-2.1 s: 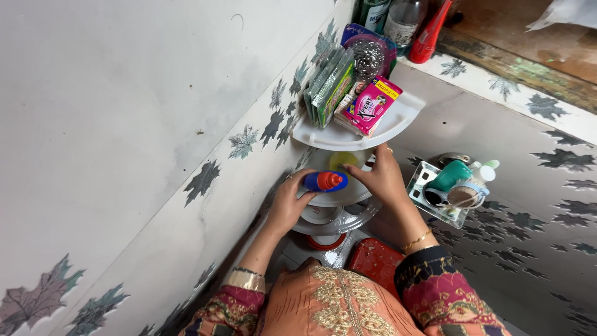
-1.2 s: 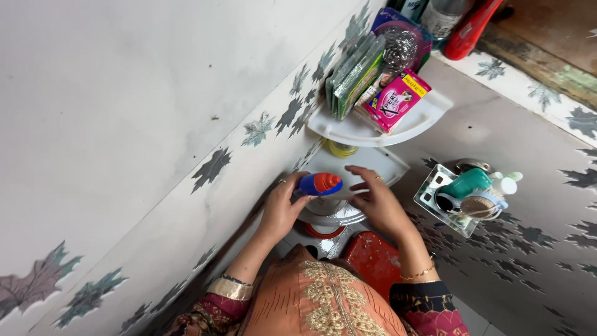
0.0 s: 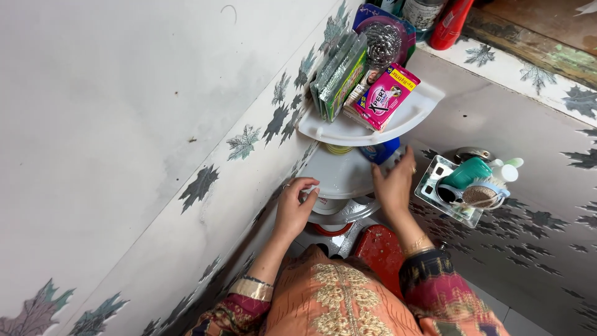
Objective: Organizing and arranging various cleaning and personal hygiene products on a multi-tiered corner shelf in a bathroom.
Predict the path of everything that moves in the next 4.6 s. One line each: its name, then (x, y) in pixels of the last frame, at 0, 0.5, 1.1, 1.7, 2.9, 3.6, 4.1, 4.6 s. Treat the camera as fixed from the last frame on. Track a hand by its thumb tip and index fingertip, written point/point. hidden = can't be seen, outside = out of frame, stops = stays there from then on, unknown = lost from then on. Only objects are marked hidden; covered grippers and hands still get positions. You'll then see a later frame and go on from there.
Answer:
dark grey bottle: hidden (374, 196) (404, 220) (369, 167) (375, 155) stops
white bottle: hidden hidden hidden hidden hidden (394, 211) (375, 176) (353, 161)
left hand: (316, 190)/(316, 183) (334, 198)/(333, 195) (373, 231)/(364, 196) (365, 178)/(354, 157) (326, 204)/(329, 204) (338, 197)/(338, 194) (362, 209)/(351, 176) (355, 191)/(339, 163)
right hand: (376, 163)/(406, 147) (360, 197)/(380, 180) (404, 218)/(423, 207) (372, 157)/(391, 141) (373, 174)/(381, 168) (387, 215)/(401, 210) (359, 181)/(382, 175) (348, 172)/(365, 163)

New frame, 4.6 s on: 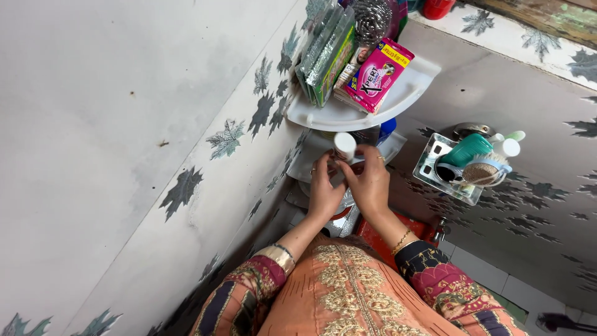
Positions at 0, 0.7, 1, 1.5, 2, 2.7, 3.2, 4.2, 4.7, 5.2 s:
round tub with white lid: (336, 201) (336, 201) (336, 201) (336, 201) (336, 201) (318, 191) (341, 187) (357, 191) stops
left hand: (348, 179)/(330, 151) (352, 171)/(332, 153) (351, 170)/(333, 152) (327, 171)/(316, 158) (302, 182)/(303, 178) (296, 220)/(301, 218) (294, 230)/(298, 230) (303, 221)/(310, 223) (329, 233)/(336, 239) (360, 242)/(369, 246)
right hand: (339, 161)/(356, 150) (370, 165)/(375, 164) (370, 173)/(375, 167) (374, 180)/(375, 175) (383, 185)/(380, 189) (335, 188)/(337, 193) (358, 184)/(354, 185) (371, 219)/(362, 220) (432, 249)/(423, 250) (430, 253)/(424, 247)

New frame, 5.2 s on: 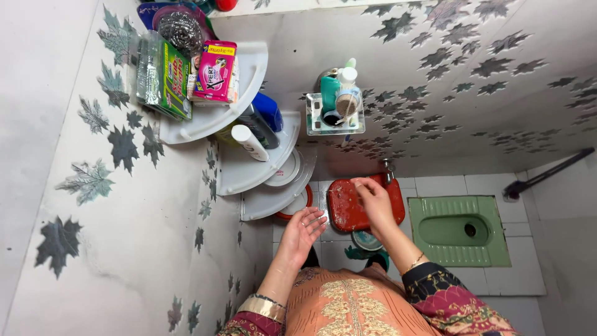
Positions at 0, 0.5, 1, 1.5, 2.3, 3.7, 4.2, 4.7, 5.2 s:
left hand: (303, 210)/(314, 210) (316, 209)/(327, 207) (306, 214)/(316, 210) (300, 213)/(311, 210) (293, 213)/(304, 208) (288, 227)/(298, 220) (274, 227)/(282, 221) (248, 244)/(226, 233) (209, 187)/(199, 161)
right hand: (358, 183)/(353, 182) (340, 156)/(341, 125) (345, 151)/(345, 125) (344, 151)/(338, 128) (317, 167)/(314, 129) (322, 173)/(315, 132) (305, 186)/(297, 162) (290, 201)/(295, 190) (233, 104)/(230, 75)

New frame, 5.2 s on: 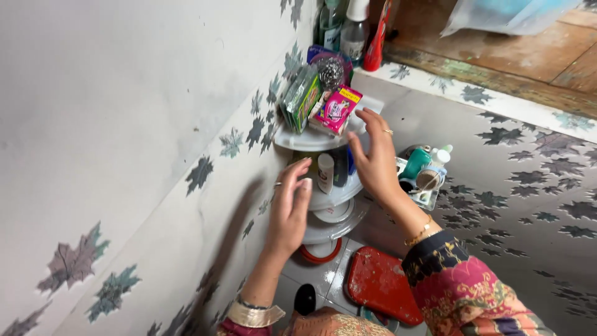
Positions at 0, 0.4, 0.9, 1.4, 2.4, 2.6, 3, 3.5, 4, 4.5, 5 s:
left hand: (308, 181)/(308, 160) (318, 157)/(319, 137) (322, 158)/(324, 137) (387, 188)/(392, 189) (374, 218)/(380, 227) (343, 216)/(356, 227) (300, 228)/(308, 235) (297, 266)/(306, 273) (343, 288)/(353, 298) (354, 280)/(363, 288) (374, 277)/(390, 281)
right hand: (349, 133)/(358, 112) (326, 133)/(346, 103) (341, 139)/(359, 105) (440, 175)/(439, 178) (445, 199)/(442, 195) (442, 203)/(440, 199) (400, 233)/(395, 232) (429, 283)/(428, 280) (466, 333)/(464, 330) outside (419, 323)/(417, 323)

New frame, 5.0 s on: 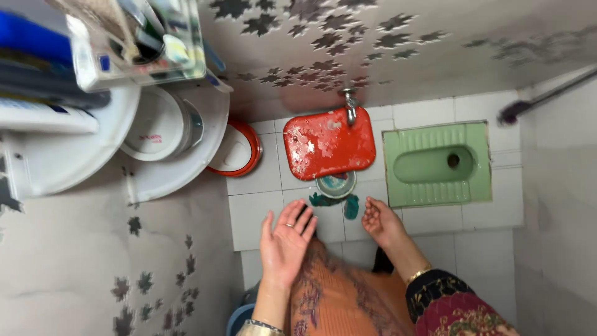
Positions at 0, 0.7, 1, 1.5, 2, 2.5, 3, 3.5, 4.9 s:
teal scrubbing rags: (334, 203) (341, 198) (335, 198) (333, 198) (333, 188) (331, 186) (335, 207) (319, 154) (321, 119)
round plastic bowl: (336, 182) (336, 182) (336, 182) (336, 182) (333, 188) (330, 186) (335, 204) (319, 145) (319, 111)
left hand: (270, 212)/(295, 202) (308, 205)/(318, 201) (317, 203)/(332, 204) (310, 208)/(324, 209) (308, 209)/(324, 210) (311, 207)/(325, 209) (310, 210)/(321, 210) (299, 220)/(306, 223) (396, 321)/(409, 311)
right hand: (372, 200)/(370, 201) (361, 206)/(363, 197) (349, 206)/(354, 201) (345, 205)/(345, 201) (343, 188)/(334, 187) (338, 192)/(333, 193) (351, 217)/(350, 216) (331, 166)/(326, 164) (450, 266)/(448, 271)

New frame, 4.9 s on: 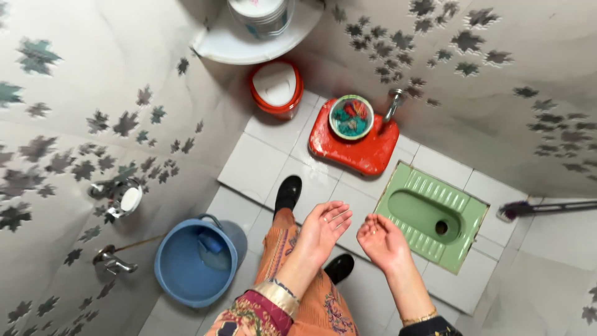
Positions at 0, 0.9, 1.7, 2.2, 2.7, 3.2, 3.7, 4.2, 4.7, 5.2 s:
left hand: (328, 204)/(338, 205) (310, 197)/(326, 191) (370, 74)/(446, 51) (235, 84)/(285, 20) outside outside outside (191, 19)/(202, 10) (153, 9)/outside outside
right hand: (378, 215)/(375, 216) (422, 204)/(406, 199) (582, 116)/(523, 103) outside/(548, 17) outside outside outside outside outside outside

